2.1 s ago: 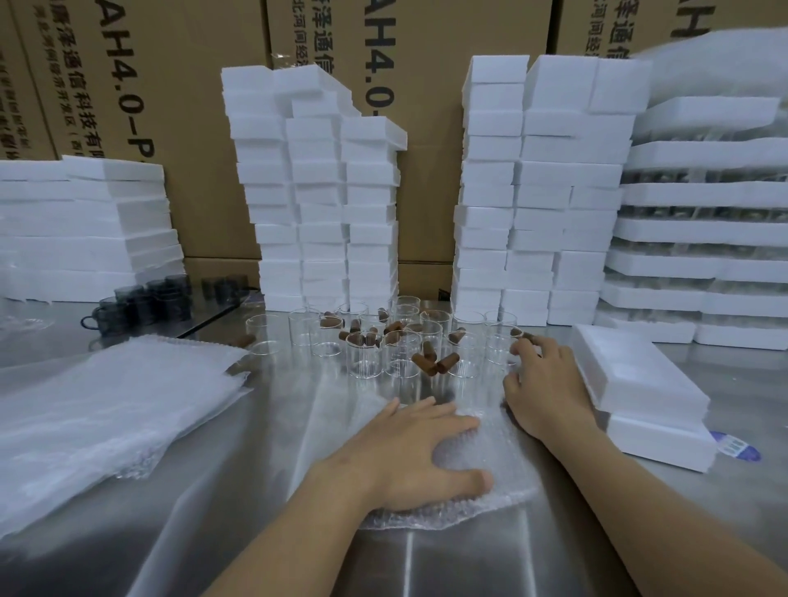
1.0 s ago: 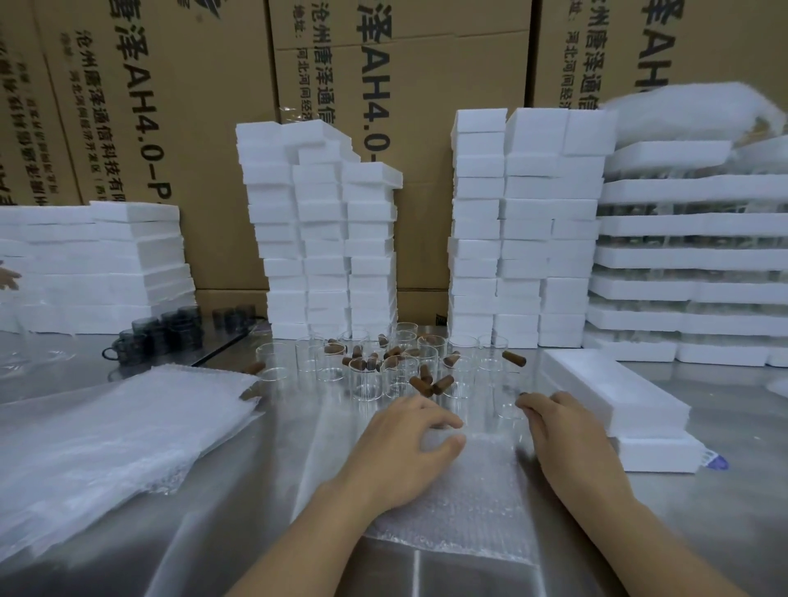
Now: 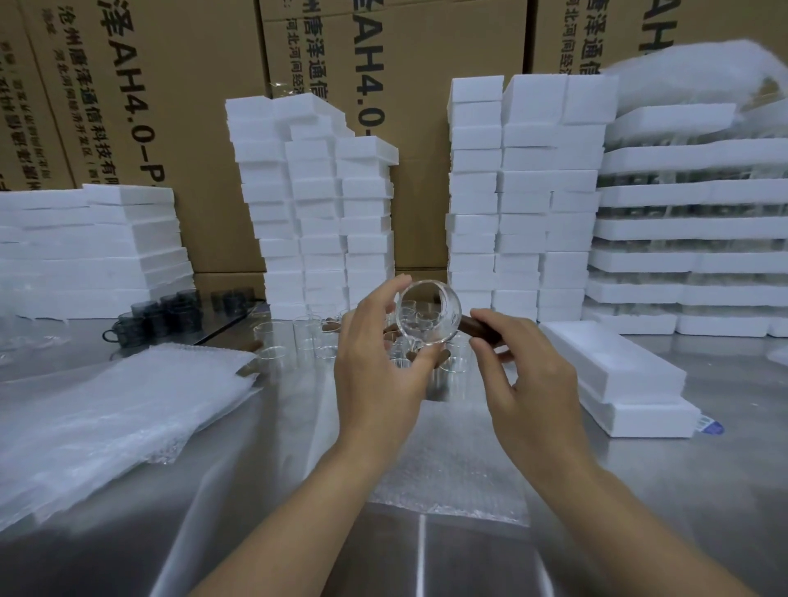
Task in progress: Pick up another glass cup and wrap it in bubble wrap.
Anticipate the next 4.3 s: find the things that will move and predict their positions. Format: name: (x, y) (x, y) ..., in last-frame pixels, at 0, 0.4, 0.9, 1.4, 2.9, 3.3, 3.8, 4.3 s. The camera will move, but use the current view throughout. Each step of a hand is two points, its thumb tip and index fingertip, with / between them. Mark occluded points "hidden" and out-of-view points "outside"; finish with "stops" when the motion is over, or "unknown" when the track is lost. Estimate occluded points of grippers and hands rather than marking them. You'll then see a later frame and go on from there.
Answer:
glass cup with wooden handle: (428, 311) (422, 307) (450, 298) (439, 311) (450, 327) (468, 335) (480, 340) (427, 368)
left hand: (439, 342)/(406, 281) (445, 333)/(405, 278) (473, 345)/(424, 280) (468, 339)/(425, 273) (425, 327)/(489, 354) (439, 333)/(465, 355) (494, 369)/(464, 307) (411, 324)/(441, 350)
right hand: (478, 343)/(474, 314) (474, 343)/(474, 310) (499, 313)/(491, 315) (486, 327)/(465, 357) (449, 354)/(467, 315) (452, 352)/(482, 327) (442, 366)/(497, 327) (465, 372)/(461, 328)

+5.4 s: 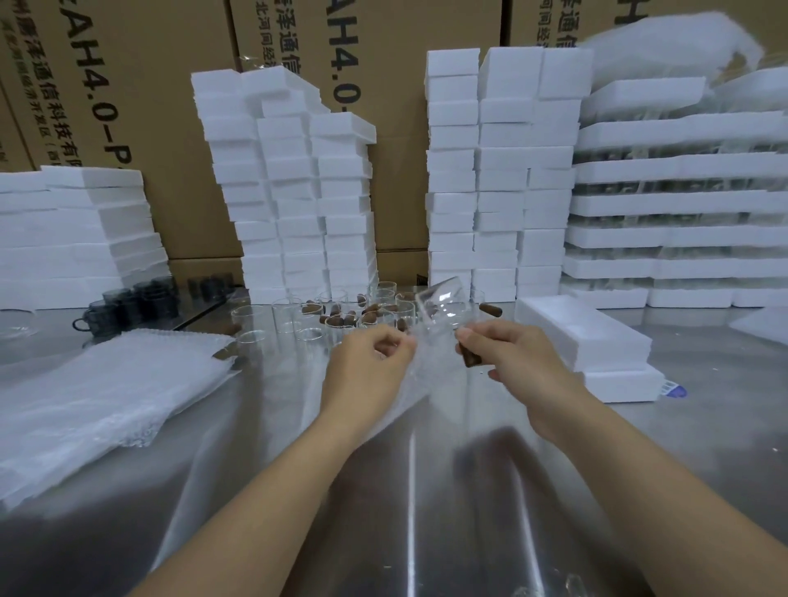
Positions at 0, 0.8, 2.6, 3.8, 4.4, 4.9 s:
glass cup with wooden handle: (443, 306) (458, 313) (435, 341) (411, 334) (408, 339) (415, 351)
bubble wrap bag: (406, 375) (440, 306) (466, 361) (421, 339) (433, 331) (427, 353)
left hand: (409, 334)/(414, 350) (492, 369)/(490, 373) (416, 313)/(408, 306) (393, 301)/(382, 301) (394, 297)/(398, 303) (416, 319)/(420, 329)
right hand: (461, 331)/(455, 339) (479, 370)/(461, 351) (435, 360)/(431, 364) (401, 374)/(441, 309) (482, 331)/(473, 324) (424, 377)/(435, 318)

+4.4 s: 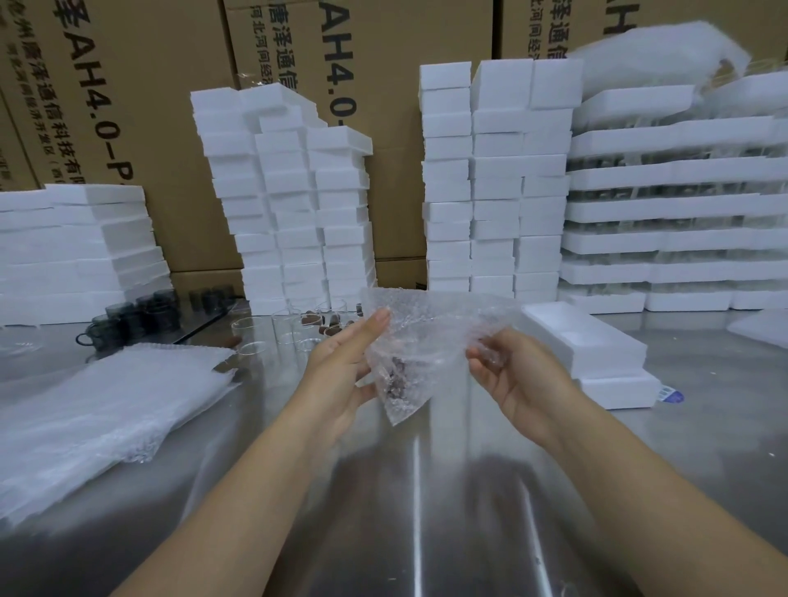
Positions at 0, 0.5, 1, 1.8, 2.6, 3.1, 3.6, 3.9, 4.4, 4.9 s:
glass cup with wooden handle: (404, 350) (411, 362) (414, 359) (417, 363) (400, 370) (398, 377) (385, 370) (330, 346) (345, 338) (332, 310)
bubble wrap bag: (425, 345) (417, 366) (420, 363) (419, 371) (402, 376) (399, 385) (385, 375) (330, 346) (348, 333) (336, 305)
white foam box tray: (582, 338) (582, 338) (582, 338) (582, 338) (582, 338) (582, 338) (582, 338) (582, 338) (522, 312) (447, 349)
left hand: (389, 309)/(394, 314) (411, 330)/(416, 340) (408, 335)/(412, 349) (405, 328)/(416, 322) (409, 330)/(407, 328) (422, 330)/(428, 340) (383, 322)/(423, 353) (311, 328)/(340, 338) (349, 315)/(337, 328) (341, 301)/(311, 307)
right hand: (477, 340)/(468, 334) (421, 387)/(430, 328) (437, 351)/(445, 360) (447, 343)/(436, 334) (422, 370)/(424, 341) (427, 393)/(412, 400) (414, 413)/(389, 361) (497, 347)/(514, 303) (517, 350)/(538, 307) (475, 354)/(462, 348)

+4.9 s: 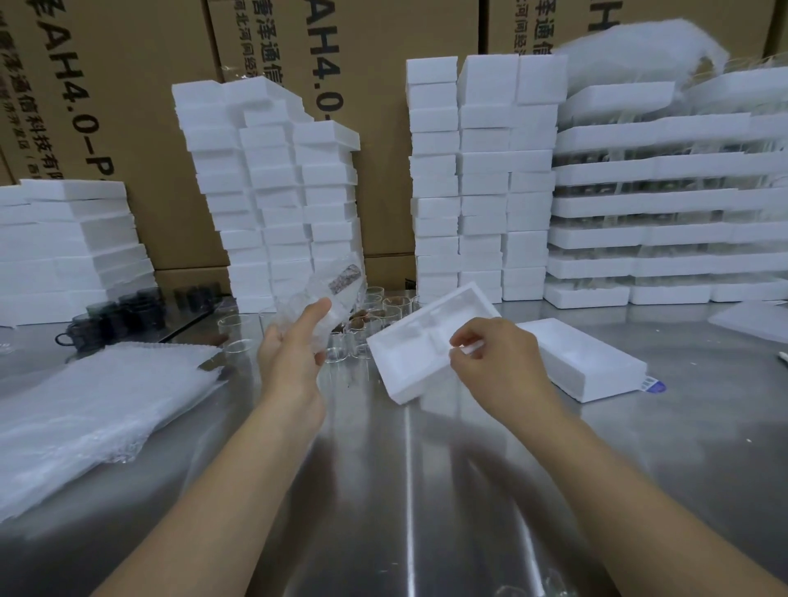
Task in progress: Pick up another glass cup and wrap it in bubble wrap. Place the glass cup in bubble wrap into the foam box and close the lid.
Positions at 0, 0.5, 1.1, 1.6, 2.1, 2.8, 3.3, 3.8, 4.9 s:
glass cup with wooden handle: (319, 305) (321, 300) (392, 364) (404, 372) (403, 371) (406, 361) (407, 362) (401, 372) (403, 376)
bubble wrap bag: (323, 300) (327, 292) (393, 364) (407, 372) (407, 371) (410, 362) (410, 363) (405, 371) (406, 375)
white foam box tray: (433, 342) (394, 390) (428, 405) (427, 406) (427, 406) (427, 408) (428, 412) (427, 414) (429, 407)
left hand: (327, 296)/(297, 303) (340, 291)/(314, 288) (406, 383)/(402, 341) (391, 375)/(399, 354) (362, 362)/(383, 378) (379, 358)/(380, 386) (379, 365)/(372, 395) (370, 358)/(382, 370) (395, 351)/(399, 349)
right hand: (463, 347)/(450, 342) (410, 398)/(404, 387) (425, 367)/(448, 353) (435, 373)/(437, 357) (435, 383)/(422, 370) (438, 366)/(426, 355) (437, 365)/(425, 356) (429, 369)/(416, 365) (439, 371)/(440, 342)

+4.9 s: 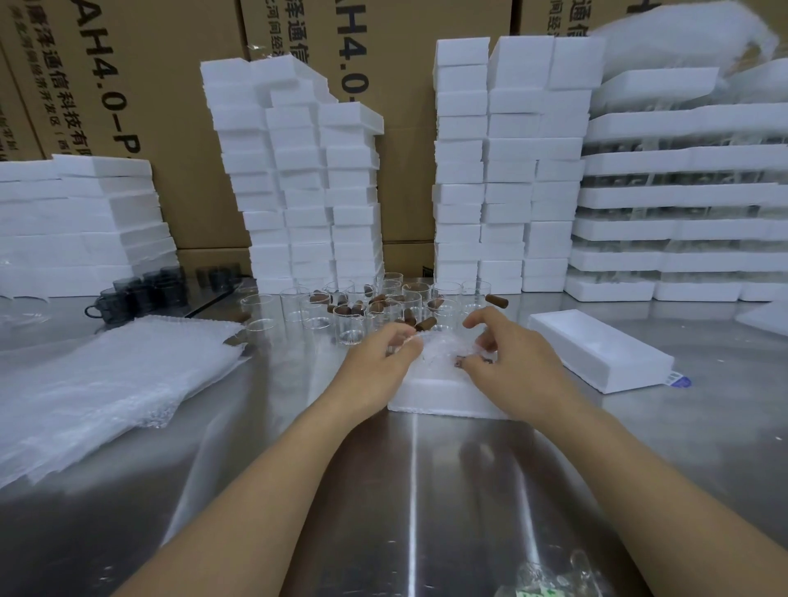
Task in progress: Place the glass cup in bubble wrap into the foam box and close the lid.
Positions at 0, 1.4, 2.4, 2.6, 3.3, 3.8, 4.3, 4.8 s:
white foam box lid: (601, 350) (592, 345) (446, 280) (453, 291) (462, 328) (461, 348) stops
left hand: (418, 334)/(421, 333) (451, 382)/(423, 321) (397, 308)/(383, 286) (404, 310)/(390, 281) (398, 321)/(399, 302) (395, 327)/(404, 320) (404, 307)/(413, 311) (399, 306)/(404, 299)
right hand: (461, 356)/(463, 327) (571, 365)/(574, 344) (538, 265)/(523, 264) (573, 257)/(526, 280) (520, 295)/(517, 312) (505, 325)/(503, 337) (502, 313)/(514, 330) (503, 320)/(506, 332)

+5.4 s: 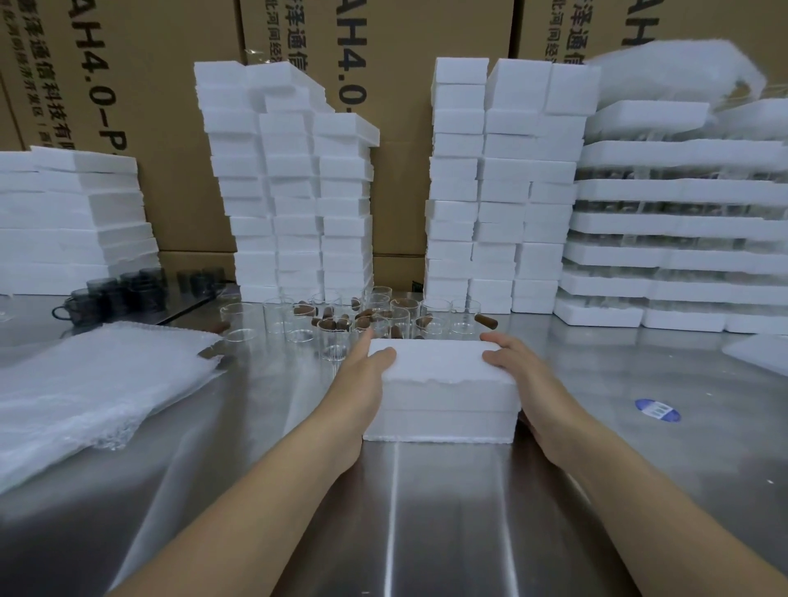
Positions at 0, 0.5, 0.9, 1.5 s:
white foam box tray: (440, 425) (444, 424) (442, 423) (443, 407)
left hand: (387, 346)/(372, 320) (382, 353)/(396, 360) (392, 355)/(394, 347) (402, 345)/(400, 343)
right hand: (485, 352)/(474, 336) (492, 351)/(479, 339) (491, 348)/(474, 340) (483, 425)/(467, 342)

